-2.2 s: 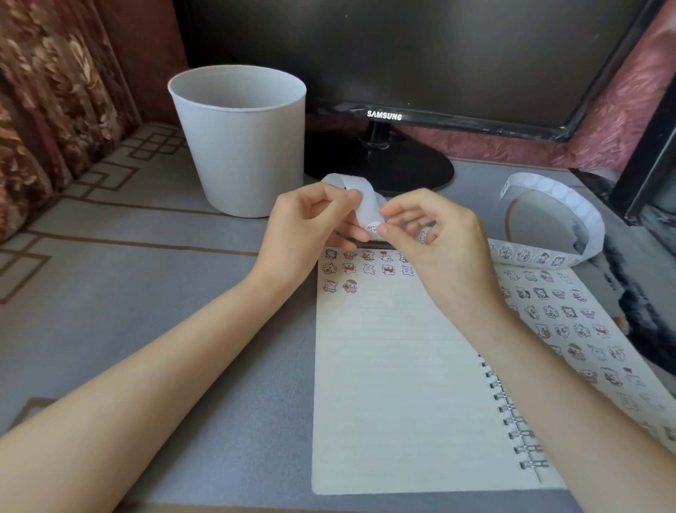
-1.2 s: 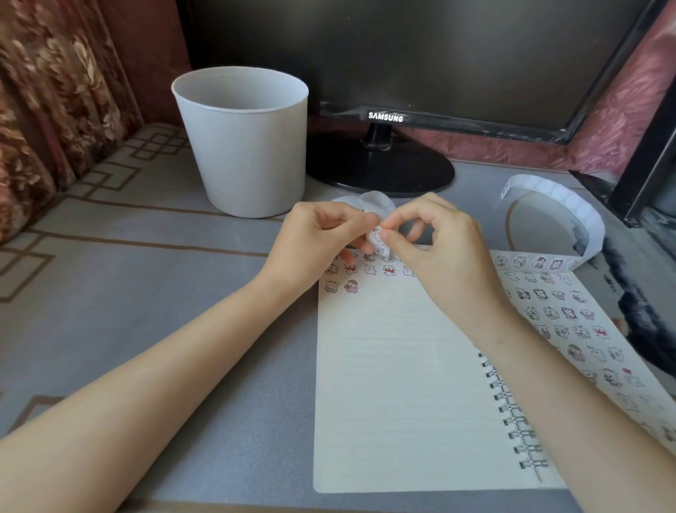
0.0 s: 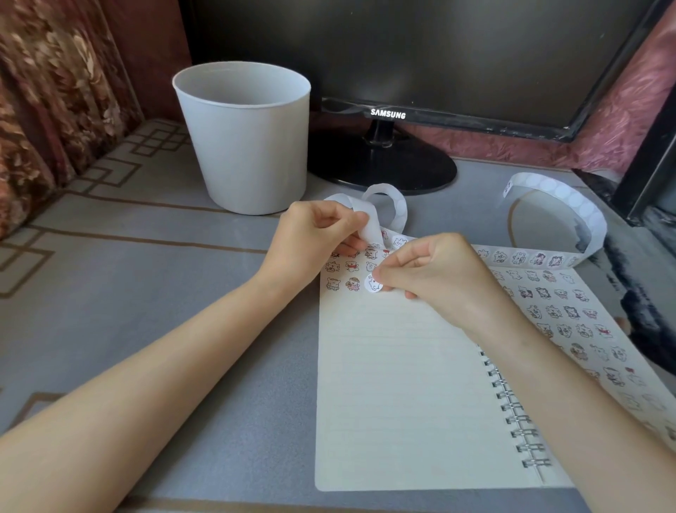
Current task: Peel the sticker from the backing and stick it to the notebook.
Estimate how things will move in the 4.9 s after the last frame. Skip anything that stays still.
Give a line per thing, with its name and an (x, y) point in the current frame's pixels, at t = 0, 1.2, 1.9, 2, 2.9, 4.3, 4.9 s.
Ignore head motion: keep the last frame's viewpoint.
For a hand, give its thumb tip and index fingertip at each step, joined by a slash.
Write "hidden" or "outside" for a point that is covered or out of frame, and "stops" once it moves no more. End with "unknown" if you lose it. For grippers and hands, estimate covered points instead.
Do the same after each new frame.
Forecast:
long white sticker backing strip: (370, 225) (372, 228) (373, 228) (373, 228) (372, 227) (385, 207) (383, 204)
left hand: (363, 217)/(366, 235) (363, 216)/(365, 235) (365, 216)/(366, 235) (364, 216)/(365, 234) (363, 216)/(364, 234) (383, 216)/(387, 228) (375, 213)/(381, 225)
right hand: (373, 272)/(375, 276) (372, 275)/(376, 280) (368, 272)/(377, 280) (367, 273)/(378, 278) (361, 280)/(385, 265) (396, 222)/(394, 218) (396, 223)/(397, 224)

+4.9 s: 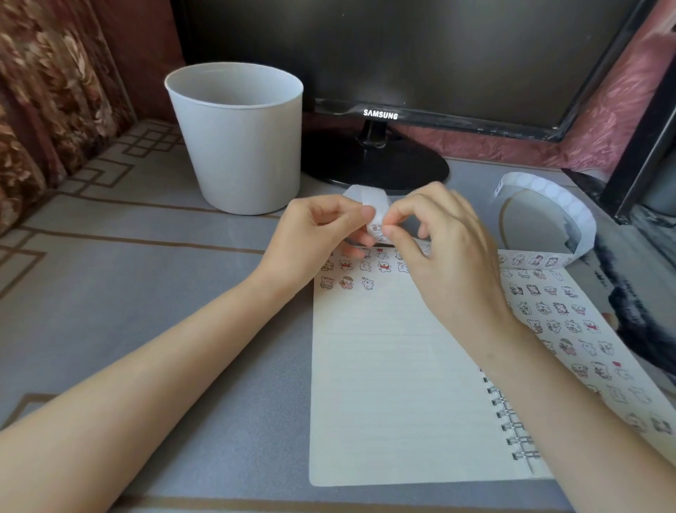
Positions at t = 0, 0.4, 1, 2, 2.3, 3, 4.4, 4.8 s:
long white sticker backing strip: (375, 203) (373, 220) (369, 226) (369, 227) (370, 227) (369, 228) (387, 205) (386, 209)
round cartoon sticker: (378, 231) (391, 238) (388, 279) stops
left hand: (368, 212)/(373, 224) (364, 215)/(365, 230) (358, 216)/(359, 231) (358, 218)/(360, 232) (358, 217)/(359, 233) (357, 218)/(360, 232) (380, 212)/(385, 225) (384, 229)/(392, 235)
right hand: (388, 222)/(389, 223) (392, 233)/(396, 232) (384, 271)/(392, 272) (382, 273)/(390, 277) (380, 276)/(389, 276) (377, 266)/(393, 262) (397, 229)/(398, 223) (397, 232)/(397, 227)

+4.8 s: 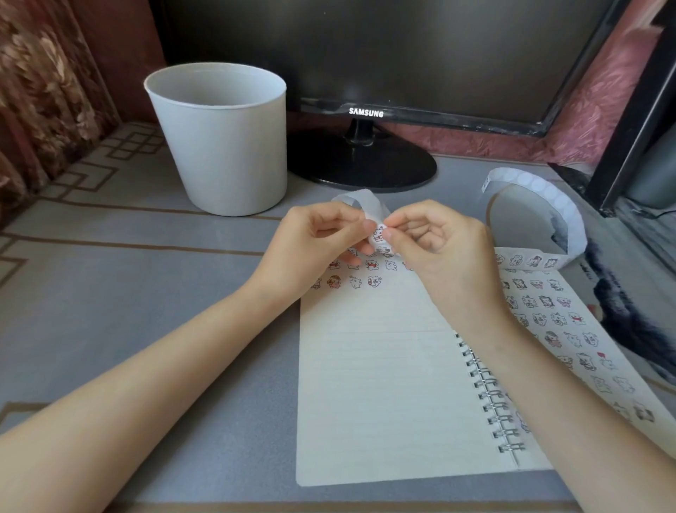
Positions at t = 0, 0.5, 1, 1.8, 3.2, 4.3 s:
long white sticker backing strip: (371, 207) (369, 213) (371, 226) stops
round cartoon sticker: (380, 234) (375, 243) (395, 273) (396, 277) stops
left hand: (370, 227)/(377, 233) (364, 229)/(369, 239) (361, 228)/(362, 239) stops
right hand: (382, 230)/(382, 225) (382, 241)/(383, 243) (391, 264)/(397, 265) (390, 268)/(398, 270) (386, 272)/(394, 274) (391, 266)/(403, 262)

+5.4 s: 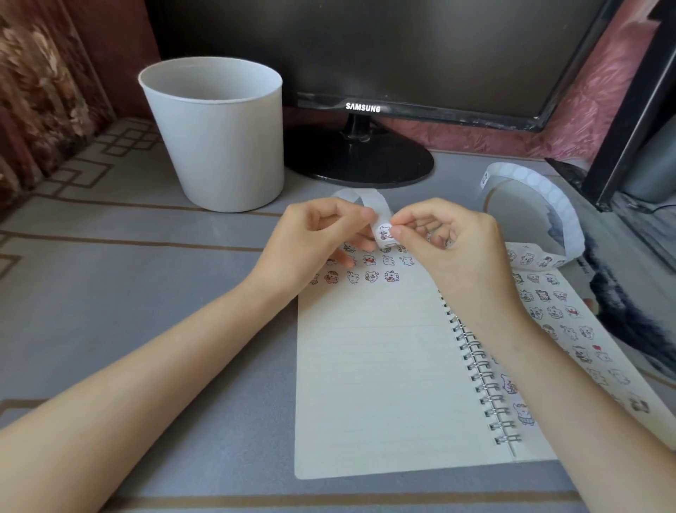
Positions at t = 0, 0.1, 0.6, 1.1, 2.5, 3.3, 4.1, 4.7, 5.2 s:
long white sticker backing strip: (377, 205) (379, 207) (378, 214) (376, 214) (367, 226) (367, 227) (367, 226) (369, 223) (357, 197)
round cartoon sticker: (386, 232) (387, 232) (384, 236) (381, 240) (412, 274) stops
left hand: (370, 211)/(374, 228) (374, 222)/(376, 232) (375, 227)/(378, 234) (372, 223)/(372, 237) (356, 221)/(357, 234) (357, 221)/(358, 237) (355, 222)/(356, 236) (355, 216)/(356, 231) (343, 190)/(348, 202)
right hand: (392, 228)/(388, 224) (393, 227)/(389, 223) (382, 236)/(386, 230) (383, 237)/(387, 235) (409, 266)/(413, 268) (404, 266)/(414, 269) (409, 257)/(418, 253) (404, 253)/(414, 249) (369, 218)/(377, 205)

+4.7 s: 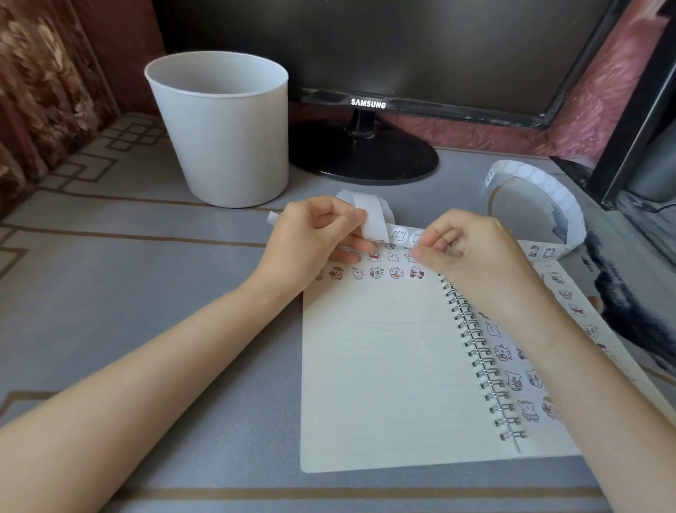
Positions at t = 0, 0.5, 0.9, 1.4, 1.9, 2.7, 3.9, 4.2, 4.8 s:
long white sticker backing strip: (374, 219) (363, 193) (367, 184) (362, 190) (357, 189) (355, 199) (358, 214) stops
round cartoon sticker: hidden (372, 219) (370, 201) (367, 209) (369, 213) (359, 214) (316, 291) stops
left hand: (360, 212)/(361, 228) (349, 186)/(354, 198) (353, 185)/(362, 199) (357, 197)/(363, 211) (357, 199)/(364, 213) (346, 204)/(353, 214) (347, 209)/(350, 220) stops
right hand: (409, 250)/(419, 246) (374, 214)/(383, 201) (374, 200)/(378, 186) (369, 208)/(370, 202) (368, 210)/(370, 205) (359, 214)/(363, 213) (313, 284)/(315, 287) stops

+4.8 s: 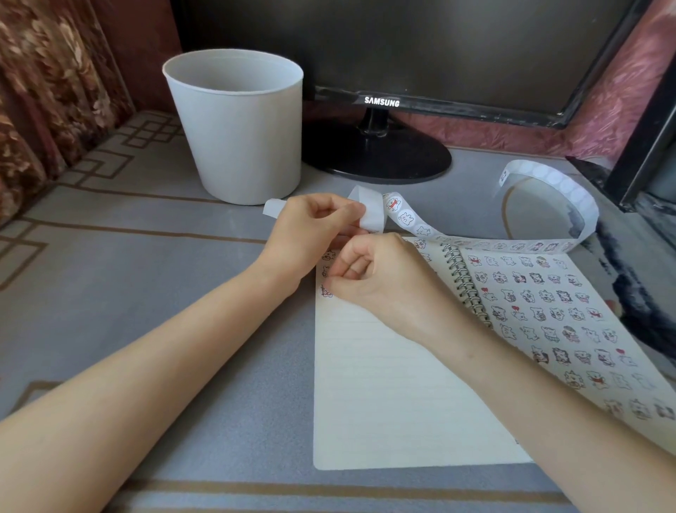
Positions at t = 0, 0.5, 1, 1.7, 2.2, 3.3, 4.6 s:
long white sticker backing strip: (373, 214) (372, 213) (371, 210) (373, 194) (379, 189) (382, 194) (373, 213)
round cartoon sticker: (393, 203) (394, 203) (395, 203) (379, 217) (383, 215) (382, 219) (350, 288)
left hand: (363, 207)/(365, 219) (363, 207)/(363, 219) (359, 205)/(361, 219) (362, 186)/(365, 199) (373, 202)/(379, 210) (376, 202)/(378, 218) (364, 208)/(365, 224)
right hand: (324, 280)/(330, 284) (331, 275)/(338, 269) (333, 275)/(340, 267) (381, 214)/(383, 208) (388, 209)/(385, 203) (387, 216)/(389, 214) (347, 277)/(349, 282)

